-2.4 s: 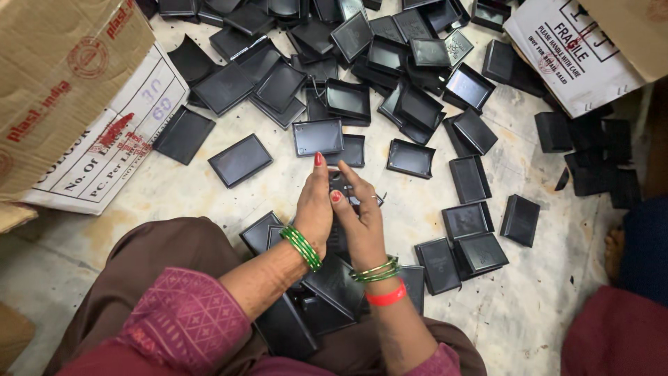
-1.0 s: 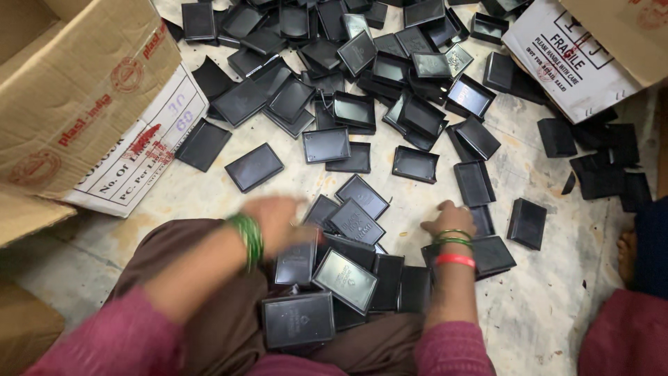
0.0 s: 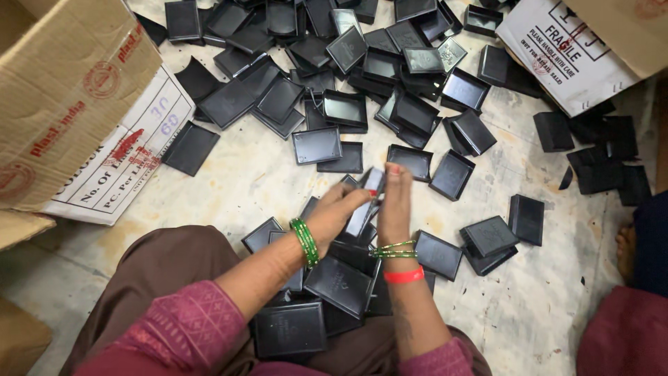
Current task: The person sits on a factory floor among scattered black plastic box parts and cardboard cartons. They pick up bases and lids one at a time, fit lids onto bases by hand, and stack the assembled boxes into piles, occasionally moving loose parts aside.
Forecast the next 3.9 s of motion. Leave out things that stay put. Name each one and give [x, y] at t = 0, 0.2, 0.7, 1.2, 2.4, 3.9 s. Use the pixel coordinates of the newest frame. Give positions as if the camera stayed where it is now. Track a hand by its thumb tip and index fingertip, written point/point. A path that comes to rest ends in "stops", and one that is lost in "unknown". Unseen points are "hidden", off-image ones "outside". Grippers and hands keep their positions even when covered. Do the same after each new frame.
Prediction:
black plastic box lid: [362, 204] [348, 189] [354, 185] [368, 181] hidden [350, 316]
black plastic box base: [380, 198] [364, 194] [370, 193] [379, 188] hidden hidden
black plastic box lid: [316, 144] [316, 144] [316, 144] [316, 144] [316, 144] [337, 156]
black plastic box base: [488, 236] [488, 236] [488, 236] [488, 236] [488, 236] [486, 216]
left hand: [370, 187]/[369, 192] [361, 186]/[358, 175] [363, 182]/[360, 166] [373, 193]/[366, 159] [312, 318]/[286, 291] [368, 175]/[362, 145]
right hand: [393, 171]/[386, 165] [374, 174]/[362, 163] [388, 169]/[376, 147] [393, 173]/[386, 144] [412, 222]/[426, 207] [428, 223]/[465, 216]

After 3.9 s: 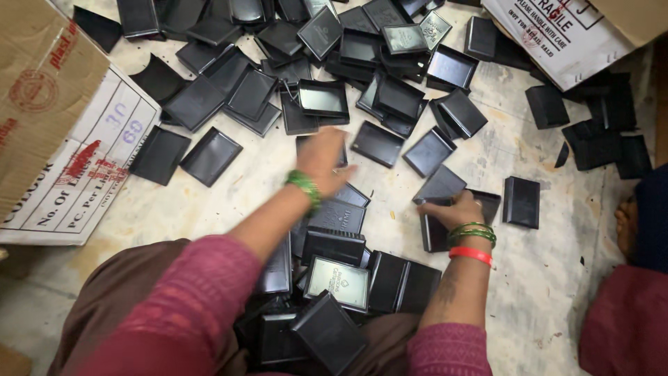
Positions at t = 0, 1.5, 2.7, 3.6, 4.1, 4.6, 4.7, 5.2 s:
black plastic box lid: [318, 150] [326, 195] [265, 335] [301, 316] stops
black plastic box base: [477, 206] [350, 203] hidden hidden hidden hidden hidden hidden
black plastic box base: [429, 151] [429, 151] [425, 150] [418, 222] stops
black plastic box base: [377, 144] [377, 144] [377, 144] [369, 138] [356, 147] [306, 138] [295, 159] [292, 183]
black plastic box lid: hidden hidden hidden [277, 187] [259, 175] [276, 174] [266, 177] [295, 204]
left hand: [354, 167]/[345, 136] [320, 182]/[327, 164] [290, 301]/[290, 275] [261, 157]/[289, 171] [261, 155]/[266, 150] [293, 167]/[290, 153] [277, 158]/[276, 146] [296, 175]/[310, 171]
right hand: [421, 210]/[460, 200] [352, 169]/[347, 147] [391, 188]/[415, 170] [369, 183]/[381, 161] [368, 178]/[377, 176] [332, 185]/[347, 172] [327, 203]/[342, 194] [311, 190]/[314, 145]

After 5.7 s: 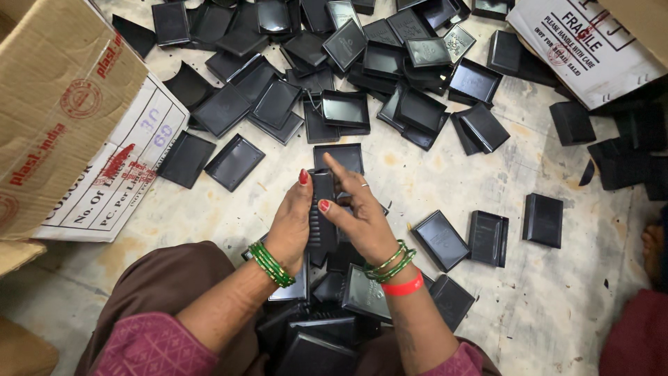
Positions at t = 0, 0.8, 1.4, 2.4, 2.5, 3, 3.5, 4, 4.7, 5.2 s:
black plastic box base: [440, 240] [440, 240] [437, 220] hidden hidden hidden hidden hidden hidden hidden
black plastic box base: [326, 209] [335, 205] [337, 253] hidden hidden hidden hidden hidden hidden hidden
black plastic box lid: [315, 216] [328, 208] [329, 259] hidden hidden hidden hidden hidden hidden hidden
left hand: [301, 177]/[330, 181] [329, 193]/[324, 197] [351, 242]/[339, 229] [166, 230]/[169, 236] [166, 224]/[181, 229] [52, 314]/[3, 292] [4, 337]/outside [99, 297]/[85, 299] [104, 311]/[82, 305] [152, 284]/[130, 266]
right hand: [321, 208]/[327, 157] [351, 177]/[356, 176] [419, 217]/[453, 193] [413, 223]/[420, 216] [422, 220]/[423, 220] [431, 215]/[433, 220] [435, 212]/[433, 215] [442, 206]/[434, 206] [435, 203]/[429, 206] [445, 208]/[440, 212]

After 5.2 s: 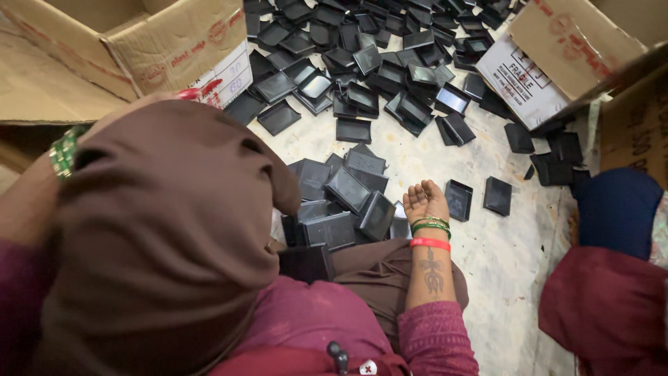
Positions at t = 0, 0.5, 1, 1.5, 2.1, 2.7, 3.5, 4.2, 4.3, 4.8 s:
black plastic box lid: [278, 117] [278, 117] [278, 117] [277, 136] [291, 104] [354, 139] [366, 136] [347, 180] [352, 205] hidden
black plastic box base: [353, 131] [353, 131] [349, 133] [336, 101] [380, 129] [369, 117] [378, 120] [357, 164] [355, 195] hidden
left hand: [208, 183]/[190, 172] [246, 173]/[233, 162] [315, 146]/[302, 139] [293, 112]/[273, 118] [315, 90]/[279, 57] [377, 137]/[361, 106] [380, 158]/[359, 114] [355, 145]/[327, 157] [335, 172]/[293, 183] [298, 174]/[290, 166]
right hand: [429, 173]/[425, 178] [406, 152]/[407, 156] [338, 147]/[344, 140] [315, 103]/[331, 101] [395, 134]/[402, 135] [374, 136]/[380, 113] [383, 133]/[384, 116] [366, 158]/[361, 144] [361, 189]/[350, 176] [301, 102]/[313, 65]

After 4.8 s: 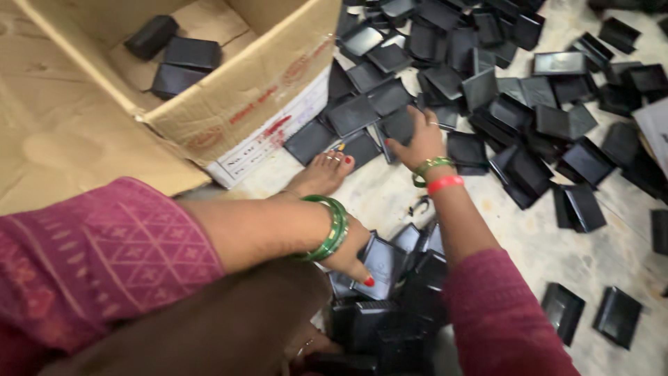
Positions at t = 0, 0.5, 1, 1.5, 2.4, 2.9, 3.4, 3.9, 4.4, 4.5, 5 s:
black plastic box lid: [399, 127] [415, 152] [413, 224] [391, 225] [457, 226] [485, 248] [463, 236] [445, 215] [389, 253] [384, 279] [402, 338]
black plastic box base: [561, 312] [561, 312] [561, 312] [545, 285] [511, 241] [518, 259] [487, 250] [463, 228] [399, 262] [393, 285] hidden
left hand: [360, 242]/[350, 218] [366, 284]/[342, 251] [391, 262]/[401, 192] [374, 273]/[377, 199] [477, 275]/[433, 205] [506, 305]/[458, 221] [480, 203]/[428, 214] [464, 183]/[412, 193] [435, 223]/[385, 217] [413, 253]/[363, 245] [320, 220]/[316, 196]
right hand: [379, 137]/[405, 90] [398, 159]/[400, 134] [457, 253]/[463, 203] [521, 262]/[572, 274] [541, 252]/[490, 193] [559, 279]/[510, 209] [479, 240]/[490, 198] [439, 240]/[451, 212] [411, 271]/[402, 248] [401, 291]/[396, 265] [537, 188]/[559, 180]

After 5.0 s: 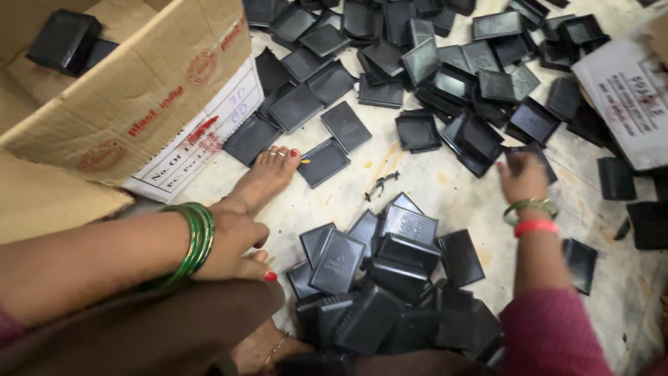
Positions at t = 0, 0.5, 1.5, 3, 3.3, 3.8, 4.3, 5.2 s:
black plastic box base: [532, 121] [537, 133] [538, 184] [402, 247] [383, 236] [411, 219] [406, 227] [399, 232]
black plastic box lid: hidden hidden hidden [378, 238] [370, 217] [380, 215] [382, 227] [379, 227]
black plastic box base: [532, 163] [550, 242] stops
left hand: [281, 217]/[276, 194] [294, 165]/[303, 147] [294, 245]/[292, 196] [407, 188]/[407, 221] [400, 180]/[359, 194] [406, 179]/[403, 197] [402, 178]/[388, 205] [401, 207]/[372, 211]
right hand: [491, 153]/[510, 142] [501, 138]/[522, 128] [512, 180]/[522, 179] [417, 215]/[396, 191] [383, 231]/[385, 199] [409, 211]/[423, 188] [405, 213]/[409, 175] [425, 202]/[407, 187]

